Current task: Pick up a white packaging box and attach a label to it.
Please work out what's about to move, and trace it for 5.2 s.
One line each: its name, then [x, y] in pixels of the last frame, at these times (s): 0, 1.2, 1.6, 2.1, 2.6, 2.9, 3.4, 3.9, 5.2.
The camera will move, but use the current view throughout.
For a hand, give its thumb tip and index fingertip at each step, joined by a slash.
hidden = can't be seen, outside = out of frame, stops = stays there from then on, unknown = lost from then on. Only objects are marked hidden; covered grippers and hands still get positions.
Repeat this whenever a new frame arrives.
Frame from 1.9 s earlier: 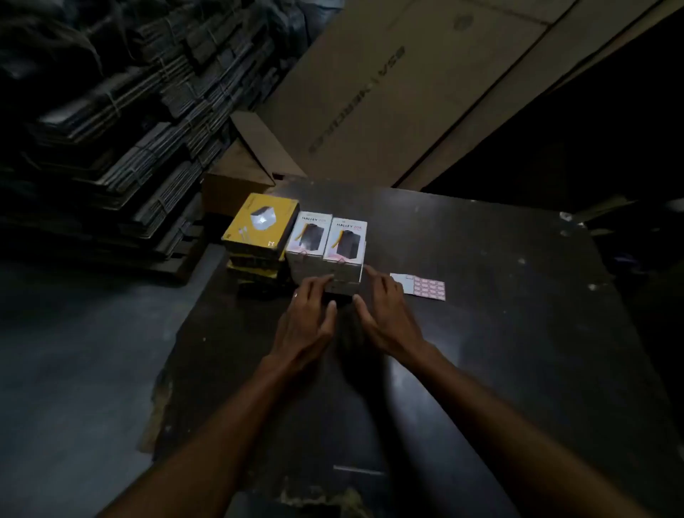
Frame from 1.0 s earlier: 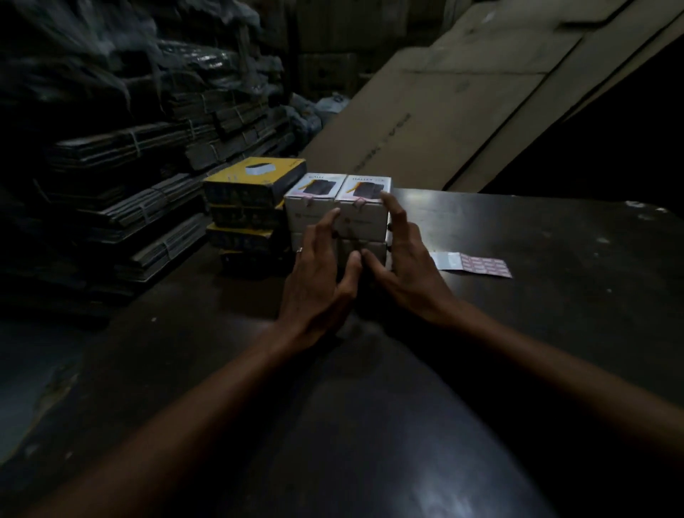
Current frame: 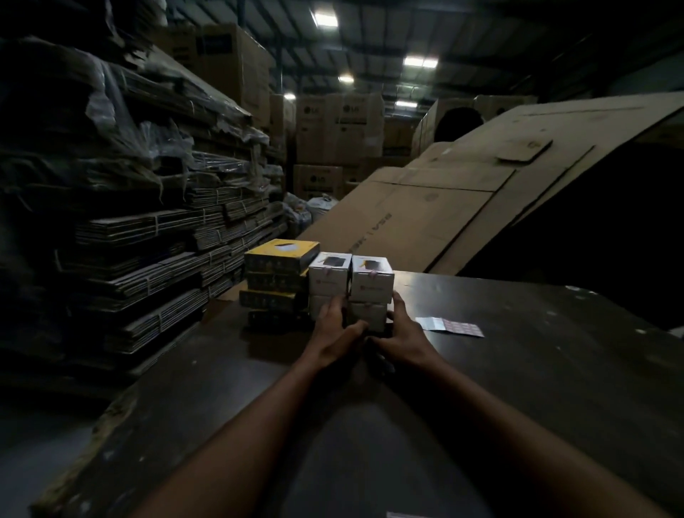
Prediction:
white power bank box: [372, 279] [361, 313] [359, 313] [368, 311] [479, 384] [504, 388] [478, 385] [473, 388] [480, 394]
white power bank box: [369, 317] [353, 368] [343, 369] [339, 357] [352, 353] stops
left hand: [365, 324]/[353, 299] [340, 383]/[323, 338] [372, 378]/[321, 310] [360, 371]/[319, 319] [470, 401]/[408, 355] [544, 404]/[520, 403] [511, 389]/[447, 340] [500, 389]/[448, 342] [496, 393]/[479, 350]
right hand: [364, 341]/[386, 288] [382, 390]/[404, 319] [329, 343]/[371, 280] [339, 338]/[403, 282] [488, 466]/[546, 357] [518, 480]/[574, 380] [524, 431]/[520, 399] [526, 439]/[523, 422] [534, 461]/[521, 449]

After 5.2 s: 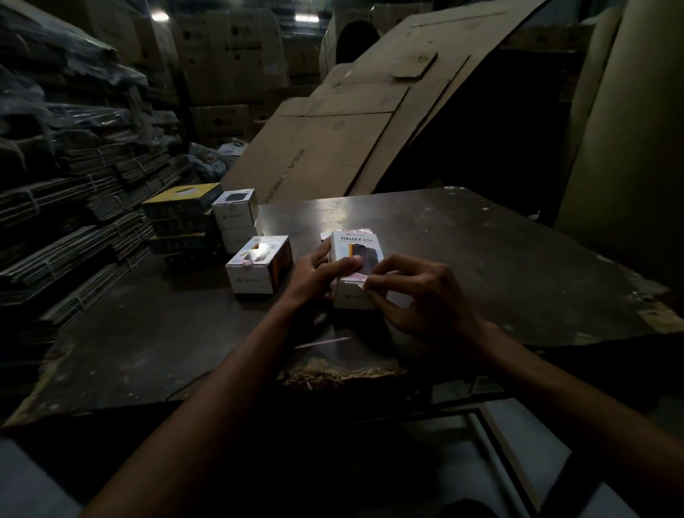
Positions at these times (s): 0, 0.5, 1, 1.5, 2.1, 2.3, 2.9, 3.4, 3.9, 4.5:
left hand: [357, 260]/[350, 237] [357, 260]/[357, 241] [356, 261]/[359, 241] [352, 254]/[356, 246] [349, 257]/[352, 247] [357, 257]/[346, 235] [351, 256]/[349, 234] [352, 255]/[349, 235] [352, 255]/[347, 236] [335, 239]/[346, 241]
right hand: [373, 289]/[367, 286] [380, 275]/[378, 269] [367, 278]/[366, 275] [364, 275]/[360, 273] [361, 276]/[360, 275] [362, 278]/[362, 274] [357, 270]/[356, 269] [355, 264]/[357, 265] [359, 275]/[356, 275] [370, 299]/[363, 245]

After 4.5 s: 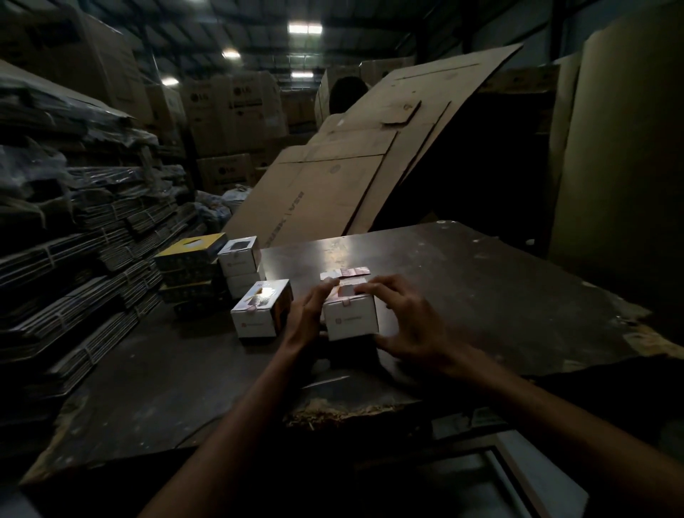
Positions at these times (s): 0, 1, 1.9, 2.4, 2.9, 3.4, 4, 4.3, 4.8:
white power bank box: [349, 309] [368, 294] [358, 298] [360, 297] [349, 285] [354, 298] [356, 303] stops
left hand: [331, 282]/[342, 282] [358, 317]/[339, 277] [348, 291]/[343, 279] [340, 274]/[351, 283] [330, 285]/[340, 296] [358, 310]/[359, 293] [355, 298]/[357, 291] [352, 297]/[355, 291] [356, 296]/[353, 286]
right hand: [367, 337]/[357, 286] [382, 310]/[389, 255] [366, 334]/[376, 261] [375, 322]/[363, 259] [352, 324]/[367, 269] [363, 332]/[361, 289] [365, 332]/[362, 310] [361, 335]/[363, 313] [365, 317]/[364, 315]

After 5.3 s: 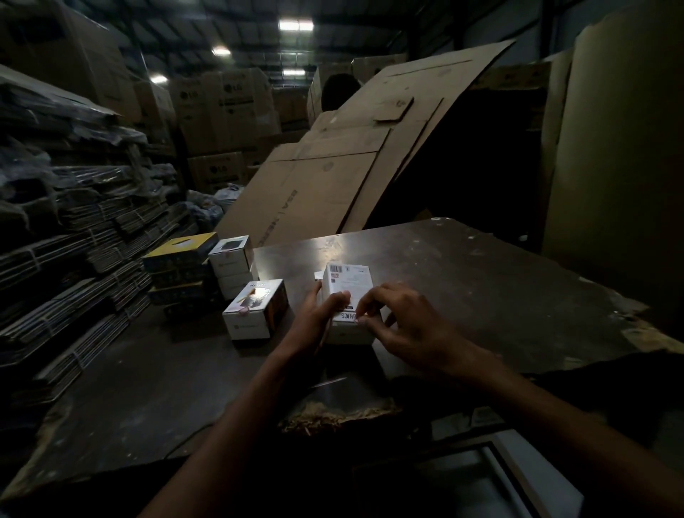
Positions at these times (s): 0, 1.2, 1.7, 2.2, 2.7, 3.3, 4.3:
left hand: [351, 298]/[341, 280] [342, 289]/[339, 264] [335, 292]/[333, 270] [334, 291]/[331, 273] [331, 293]/[330, 272] [332, 289]/[329, 271] [329, 291]/[329, 277]
right hand: [360, 321]/[361, 315] [357, 312]/[354, 311] [359, 307]/[360, 310] [351, 323]/[350, 319] [350, 312]/[348, 309] [348, 312]/[345, 314] [345, 312]/[355, 313]

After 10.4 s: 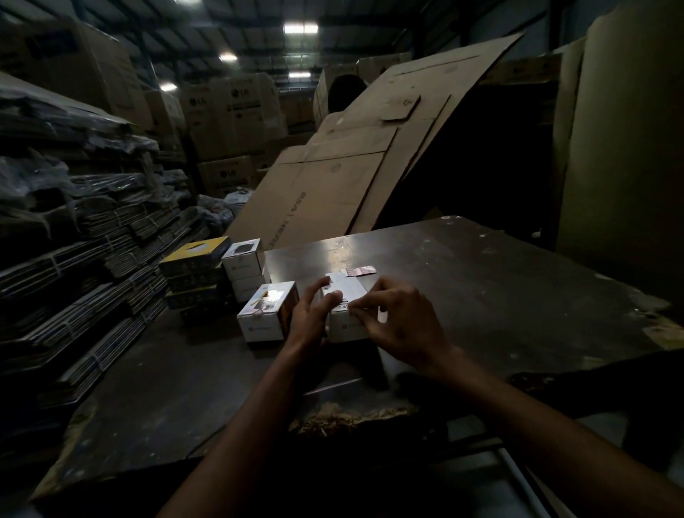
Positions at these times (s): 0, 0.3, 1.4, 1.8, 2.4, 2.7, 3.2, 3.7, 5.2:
white power bank box: [346, 307] [352, 303] [354, 293] [360, 293] [393, 280] [408, 279] [422, 252] [452, 245] [475, 253]
left hand: [342, 292]/[335, 276] [346, 294]/[335, 270] [350, 284]/[357, 283] [340, 294]/[352, 282] [383, 286]/[384, 277] [381, 281]/[380, 278] [419, 279]/[402, 250] [457, 274]/[437, 236] [474, 269]/[464, 248]
right hand: [353, 309]/[350, 305] [381, 305]/[376, 274] [369, 334]/[361, 274] [386, 304]/[394, 267] [395, 320]/[415, 248] [434, 297]/[410, 239] [432, 259]/[435, 242] [464, 249]/[467, 236] [483, 254]/[487, 242]

